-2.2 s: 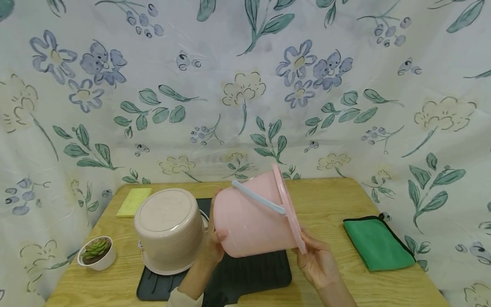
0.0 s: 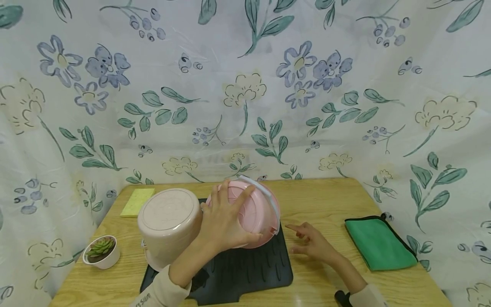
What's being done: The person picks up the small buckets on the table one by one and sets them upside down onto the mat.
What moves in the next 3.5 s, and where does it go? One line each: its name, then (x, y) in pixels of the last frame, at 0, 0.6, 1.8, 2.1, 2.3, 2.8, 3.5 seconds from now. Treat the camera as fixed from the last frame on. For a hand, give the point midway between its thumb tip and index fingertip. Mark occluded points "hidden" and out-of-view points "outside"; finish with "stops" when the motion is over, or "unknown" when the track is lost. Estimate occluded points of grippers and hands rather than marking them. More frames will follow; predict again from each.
left hand: (252, 211) (251, 207) (262, 196) (264, 193) stops
right hand: (283, 238) (279, 248) stops

